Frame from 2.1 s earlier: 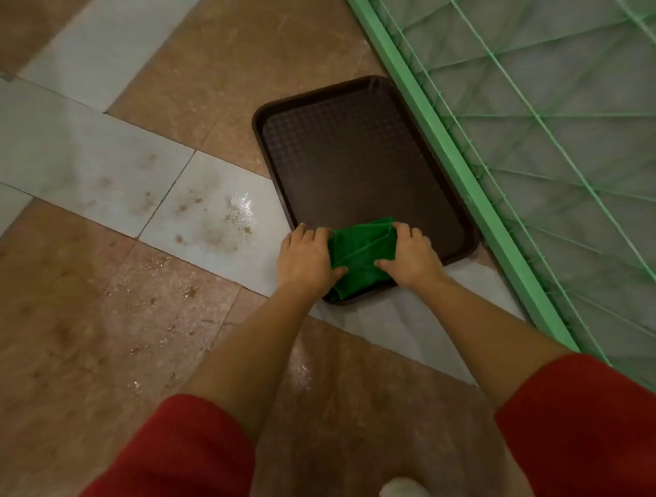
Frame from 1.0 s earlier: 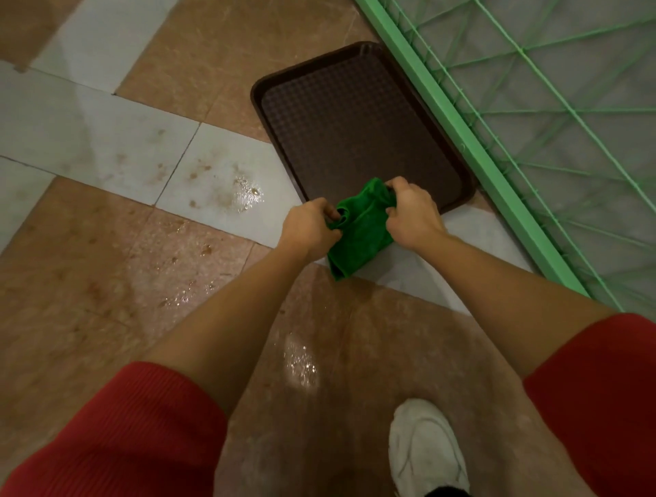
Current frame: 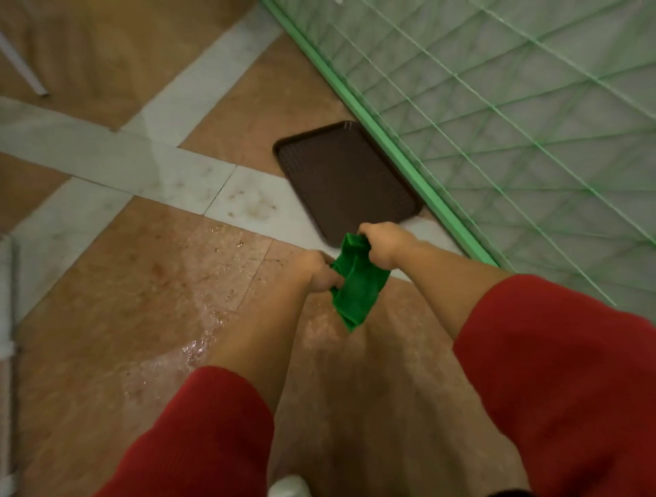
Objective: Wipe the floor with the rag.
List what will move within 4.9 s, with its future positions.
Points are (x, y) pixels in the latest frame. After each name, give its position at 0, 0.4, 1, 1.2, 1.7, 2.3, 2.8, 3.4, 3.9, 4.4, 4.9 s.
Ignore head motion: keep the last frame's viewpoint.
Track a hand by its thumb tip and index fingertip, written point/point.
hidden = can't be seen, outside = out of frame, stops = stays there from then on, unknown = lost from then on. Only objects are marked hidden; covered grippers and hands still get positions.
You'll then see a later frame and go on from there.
green rag: (358, 281) (355, 297) (353, 314) (355, 311) (353, 310) (328, 319) (310, 322) (334, 308) (327, 280) (311, 277) (304, 278)
left hand: (343, 285)/(337, 272) (342, 306)/(329, 284) (338, 310)/(330, 292) (330, 305)/(323, 290) (324, 307)/(319, 292) (300, 313)/(293, 296) (281, 314)/(275, 297) (302, 292)/(297, 275) (313, 278)/(306, 259) (291, 278)/(284, 262) (276, 279)/(266, 258)
right hand: (371, 252)/(362, 242) (369, 269)/(360, 257) (349, 302)/(362, 278) (338, 307)/(357, 279) (343, 307)/(353, 281) (322, 309)/(317, 288) (304, 311)/(299, 291) (335, 298)/(329, 276) (318, 282)/(317, 259) (303, 276)/(305, 257) (292, 278)/(285, 259)

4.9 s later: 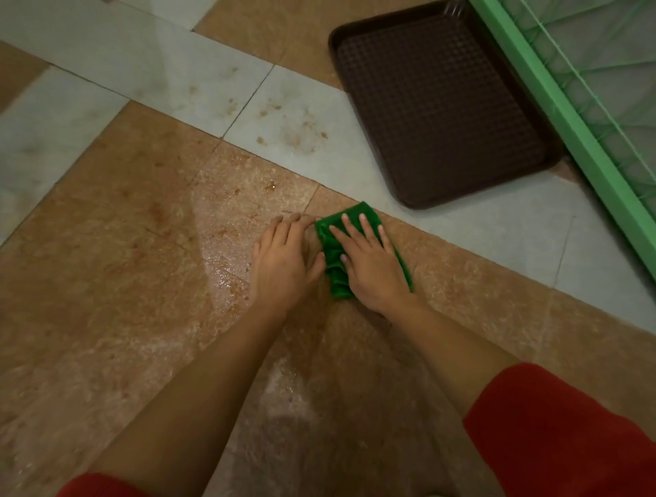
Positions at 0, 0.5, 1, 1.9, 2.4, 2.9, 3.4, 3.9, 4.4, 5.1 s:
green rag: (361, 252) (335, 244) (349, 254) (406, 277) (377, 305) (350, 320) (325, 334) (323, 331) (295, 339) (297, 346)
left hand: (320, 251)/(309, 216) (304, 257)/(291, 223) (315, 256)/(302, 223) (366, 261)/(356, 227) (361, 261)/(355, 230) (320, 284)/(315, 254) (269, 319)/(266, 287) (280, 336)/(275, 302) (254, 333)/(248, 299) (264, 330)/(259, 299)
right hand: (342, 249)/(334, 219) (319, 243)/(305, 208) (333, 253)/(322, 221) (391, 275)/(388, 239) (351, 308)/(339, 271) (326, 326)/(307, 293) (304, 345)/(284, 309) (302, 340)/(288, 301) (270, 351)/(258, 309) (269, 365)/(247, 332)

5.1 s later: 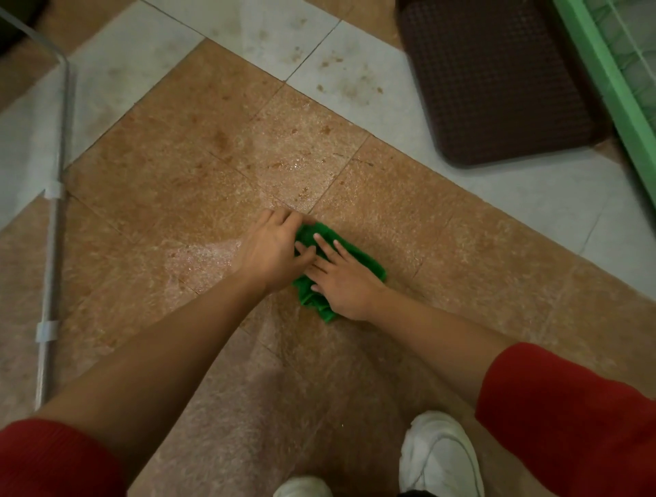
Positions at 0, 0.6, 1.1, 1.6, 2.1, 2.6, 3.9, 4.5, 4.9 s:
green rag: (334, 271) (370, 262) (374, 250) (382, 227) (396, 197) (376, 186) (380, 174) (355, 165) (352, 169)
left hand: (312, 244)/(309, 219) (334, 246)/(332, 211) (341, 239)/(341, 207) (338, 239)/(337, 199) (345, 222)/(338, 175) (337, 219)/(326, 171) (331, 210)/(314, 168) (322, 200)/(305, 166) (321, 199)/(304, 166)
right hand: (308, 282)/(292, 251) (356, 271)/(344, 236) (356, 259)/(347, 222) (367, 232)/(365, 195) (378, 197)/(393, 164) (359, 192)/(362, 158) (360, 181)/(364, 147) (331, 172)/(334, 139) (330, 178)/(323, 148)

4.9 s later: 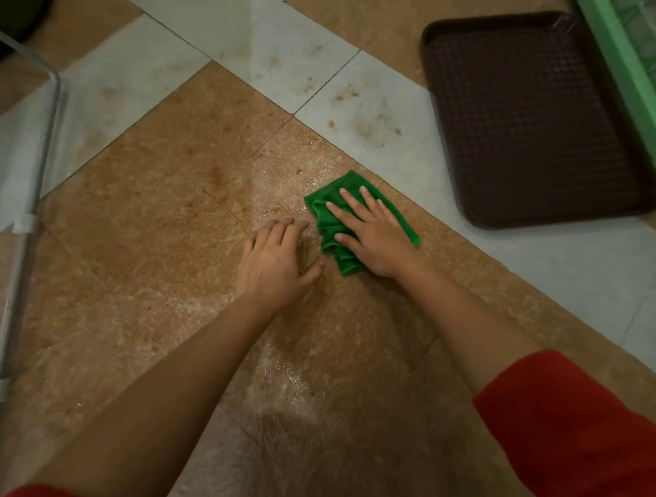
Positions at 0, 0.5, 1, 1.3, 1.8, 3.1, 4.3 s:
green rag: (360, 222) (352, 256) (347, 270) (345, 261) (322, 265) (313, 267) (314, 203)
left hand: (322, 258)/(306, 217) (316, 278)/(305, 231) (309, 327)/(299, 290) (309, 334)/(300, 295) (280, 326)/(269, 285) (348, 273)/(320, 229) (339, 198)/(323, 168)
right hand: (335, 231)/(329, 195) (322, 271)/(313, 233) (319, 282)/(310, 245) (318, 272)/(311, 235) (293, 278)/(283, 241) (375, 244)/(382, 216) (378, 222)/(383, 197)

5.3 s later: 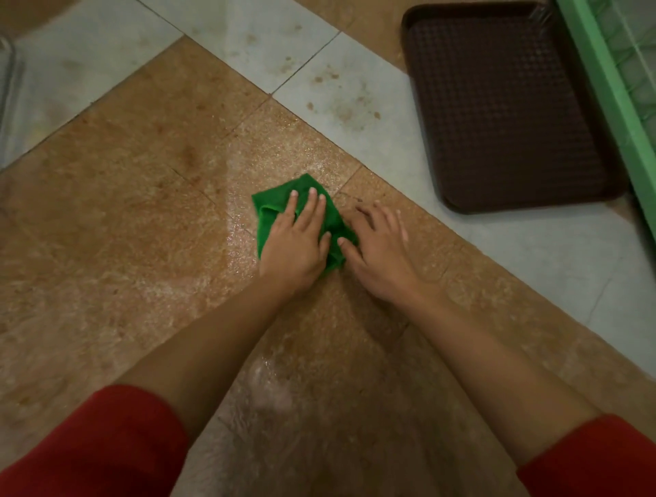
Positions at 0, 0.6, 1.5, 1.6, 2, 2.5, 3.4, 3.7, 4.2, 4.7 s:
green rag: (303, 227) (280, 297) (275, 318) (267, 338) (237, 343) (203, 333) (199, 307) (223, 269) (224, 248) (226, 236)
left hand: (330, 231)/(320, 193) (308, 310)/(307, 268) (306, 329)/(305, 284) (301, 358)/(305, 308) (270, 359)/(271, 312) (233, 345)/(238, 303) (230, 311)/(224, 270) (253, 272)/(247, 233) (250, 255)/(248, 216) (248, 237)/(247, 200)
right hand: (341, 235)/(343, 205) (326, 260)/(326, 227) (313, 291)/(313, 253) (315, 295)/(315, 256) (286, 321)/(284, 281) (276, 307)/(275, 264) (265, 296)/(266, 254) (267, 278)/(268, 243) (268, 271)/(268, 241) (277, 263)/(276, 231)

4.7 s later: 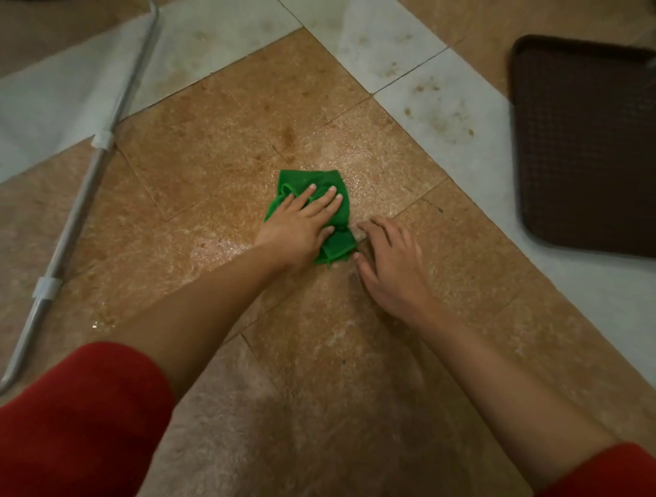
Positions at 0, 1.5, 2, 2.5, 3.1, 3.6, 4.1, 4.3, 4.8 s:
green rag: (311, 216) (316, 282) (281, 282) (250, 268) (260, 293) (248, 300) (228, 281) (223, 298) (191, 328)
left hand: (331, 222)/(336, 187) (340, 303)/(351, 266) (307, 300)/(317, 263) (276, 277)/(280, 240) (288, 311)/(292, 274) (227, 315)/(228, 275) (168, 312)/(155, 274) (165, 299)/(155, 266) (149, 295)/(143, 264)
right hand: (357, 251)/(360, 221) (357, 287)/(355, 249) (327, 297)/(323, 257) (315, 294)/(314, 254) (293, 303)/(291, 262) (248, 310)/(253, 251) (207, 287)/(207, 245) (213, 313)/(204, 288) (172, 350)/(165, 309)

